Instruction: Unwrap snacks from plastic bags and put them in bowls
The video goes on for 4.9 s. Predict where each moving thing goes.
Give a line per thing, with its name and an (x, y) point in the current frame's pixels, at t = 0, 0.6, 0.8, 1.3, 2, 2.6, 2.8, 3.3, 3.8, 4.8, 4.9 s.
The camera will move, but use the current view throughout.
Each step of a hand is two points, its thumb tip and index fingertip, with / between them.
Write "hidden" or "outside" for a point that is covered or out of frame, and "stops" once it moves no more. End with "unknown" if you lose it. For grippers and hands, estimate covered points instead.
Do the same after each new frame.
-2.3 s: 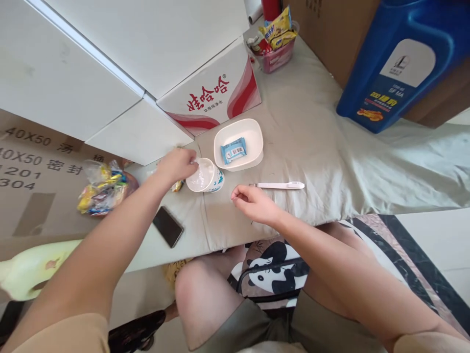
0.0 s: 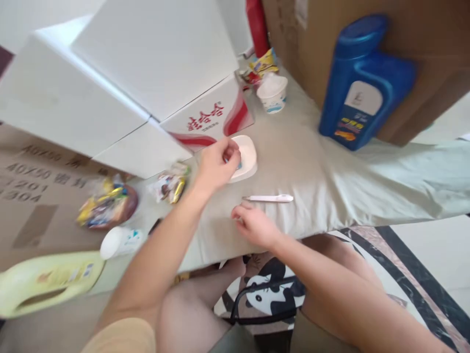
white utility knife: (269, 198) (269, 198) (269, 198) (269, 198) (256, 201) (226, 213) (222, 213) (224, 216) (231, 208) (192, 217) (192, 217)
bunch of yellow snack sticks: (177, 189) (177, 189) (177, 189) (208, 211) (225, 210) (224, 205) (223, 205) (222, 205) (208, 207) (229, 221) (230, 220)
clear plastic wrap: (173, 186) (173, 186) (173, 186) (207, 209) (224, 211) (224, 203) (223, 204) (222, 204) (210, 206) (228, 219) (229, 219)
left hand: (238, 156)/(238, 156) (196, 213)/(196, 222) (176, 208)/(176, 218) (160, 218)/(164, 231) (215, 208)/(221, 200) (219, 209)/(219, 200) (218, 211)/(220, 203) (216, 209)/(217, 202) (197, 209)/(198, 202) (219, 219)/(219, 214) (217, 218)/(219, 215)
right hand: (241, 224)/(232, 222) (207, 216)/(206, 210) (183, 205)/(178, 187) (202, 211)/(207, 210) (257, 202)/(254, 197) (235, 218)/(231, 210) (234, 217)/(229, 210) (233, 218)/(232, 211) (246, 208)/(245, 200) (233, 221)/(230, 215) (237, 216)/(235, 211)

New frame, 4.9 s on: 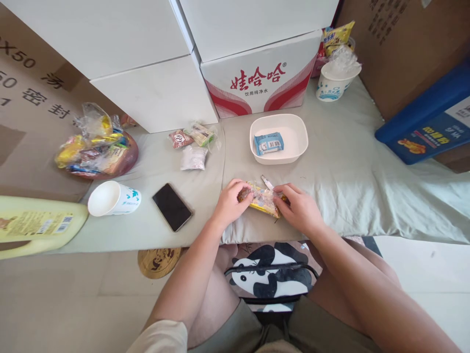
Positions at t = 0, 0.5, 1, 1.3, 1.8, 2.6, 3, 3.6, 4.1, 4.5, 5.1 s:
clear plastic wrap: (261, 198) (265, 195) (263, 199) (263, 199) (259, 195) (257, 192) (260, 193) (247, 197) (241, 204) (249, 221) (253, 224)
left hand: (251, 194)/(252, 191) (254, 195)/(253, 190) (255, 197)/(253, 188) (251, 192)/(251, 192) (236, 182)/(235, 179) (235, 181)/(236, 180) (233, 186)/(238, 185) (222, 202)/(225, 207) (226, 197)/(227, 189) (244, 203)/(249, 193) (243, 199)/(247, 190)
right hand: (276, 197)/(271, 192) (281, 194)/(278, 187) (281, 199)/(273, 197) (281, 196)/(276, 199) (285, 196)/(279, 197) (285, 191)/(282, 192) (289, 191)/(288, 189) (283, 207)/(279, 210) (270, 218)/(269, 217) (267, 238)/(267, 241) (257, 253)/(259, 255)

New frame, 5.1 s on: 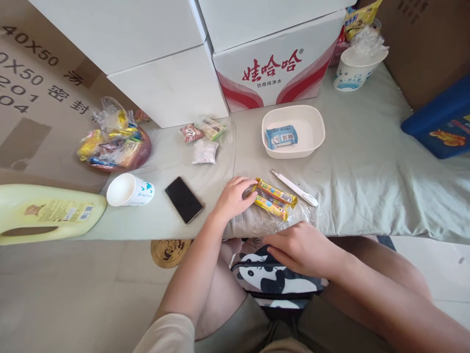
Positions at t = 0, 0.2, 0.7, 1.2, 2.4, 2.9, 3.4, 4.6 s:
bunch of yellow snack sticks: (274, 199) (274, 199) (269, 198) (269, 193) (278, 202) (357, 160) (324, 115) (299, 125)
clear plastic wrap: (264, 218) (260, 217) (256, 219) (258, 212) (260, 205) (277, 203) (263, 198) (263, 200)
left hand: (254, 192)/(258, 184) (252, 190)/(257, 182) (252, 190)/(253, 179) (251, 184)/(249, 188) (246, 178)/(243, 180) (242, 174)/(241, 177) (237, 173)/(236, 176) (226, 166)/(221, 164)
right hand: (269, 247)/(271, 249) (269, 232)/(265, 235) (271, 219)/(269, 212) (278, 209)/(270, 196) (280, 206)/(275, 194) (342, 156)/(336, 152) (302, 130)/(310, 121) (286, 227)/(273, 198)

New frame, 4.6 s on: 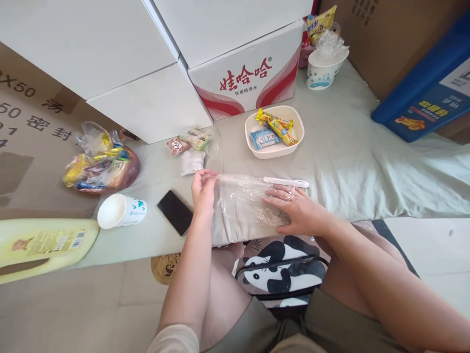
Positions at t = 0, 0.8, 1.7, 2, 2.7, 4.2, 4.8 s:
clear plastic wrap: (253, 203) (264, 182) (265, 175) (263, 186) (265, 200) (257, 198) (262, 204)
left hand: (214, 175)/(209, 173) (241, 199)/(246, 195) (222, 181)/(223, 183) (229, 181)/(227, 185) (234, 183)/(230, 169) (252, 189)/(251, 183) (237, 185)/(240, 190)
right hand: (279, 226)/(263, 200) (280, 205)/(277, 180) (304, 169)/(298, 174) (297, 177)/(296, 172) (293, 210)/(276, 186) (263, 197)/(268, 195) (278, 189)/(279, 189)

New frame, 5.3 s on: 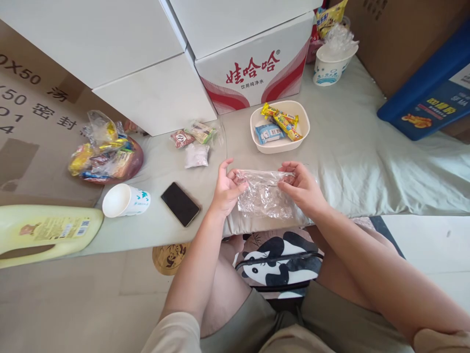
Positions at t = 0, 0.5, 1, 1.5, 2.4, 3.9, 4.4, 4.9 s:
white paper cup with blue print: (126, 200) (126, 200) (126, 200) (126, 200) (137, 174) (233, 148) stops
clear plastic wrap: (264, 193) (262, 188) (240, 203) (234, 198) (242, 201) hidden hidden hidden
green-edged snack pack in clear plastic: (203, 131) (203, 131) (203, 131) (203, 131) (203, 131) (203, 131) (200, 131) (185, 122)
left hand: (252, 186)/(243, 165) (254, 184)/(252, 179) (225, 202)/(219, 193) (239, 202)/(243, 202) (149, 193)/(149, 190) (221, 187)/(223, 186) (217, 184)/(218, 183) (218, 183)/(218, 182)
right hand: (277, 183)/(283, 167) (269, 188)/(273, 186) (252, 198)/(257, 187) (233, 207)/(239, 202) (244, 199)/(250, 199) (224, 151)/(224, 150) (198, 143)/(206, 130) (189, 134)/(191, 116)

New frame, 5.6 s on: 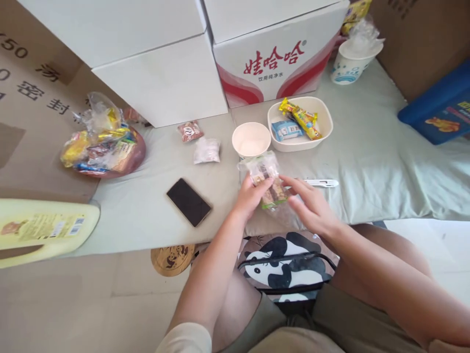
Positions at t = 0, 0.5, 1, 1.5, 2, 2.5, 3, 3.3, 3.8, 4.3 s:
white utility knife: (318, 183) (318, 183) (318, 183) (318, 183) (318, 183) (300, 180) (291, 183) (291, 184) (288, 192) (311, 172)
green-edged snack pack in clear plastic: (264, 179) (288, 173) (291, 182) (290, 190) (275, 171) (264, 167) (270, 169) (275, 170) (247, 163) (281, 174)
left hand: (275, 178)/(269, 172) (294, 171)/(289, 169) (297, 188)/(294, 177) (299, 202)/(291, 179) (278, 173)/(274, 169) (267, 170)/(260, 172) (271, 180)/(271, 178) (276, 183)/(278, 181) (251, 166)/(245, 166) (285, 186)/(267, 160)
right hand: (285, 197)/(277, 180) (307, 195)/(302, 195) (306, 180)/(307, 182) (305, 191)/(294, 179) (308, 182)/(296, 176) (303, 184)/(303, 180) (295, 182)/(291, 194) (295, 182)/(291, 196) (289, 192)/(297, 204) (311, 174)/(307, 164)

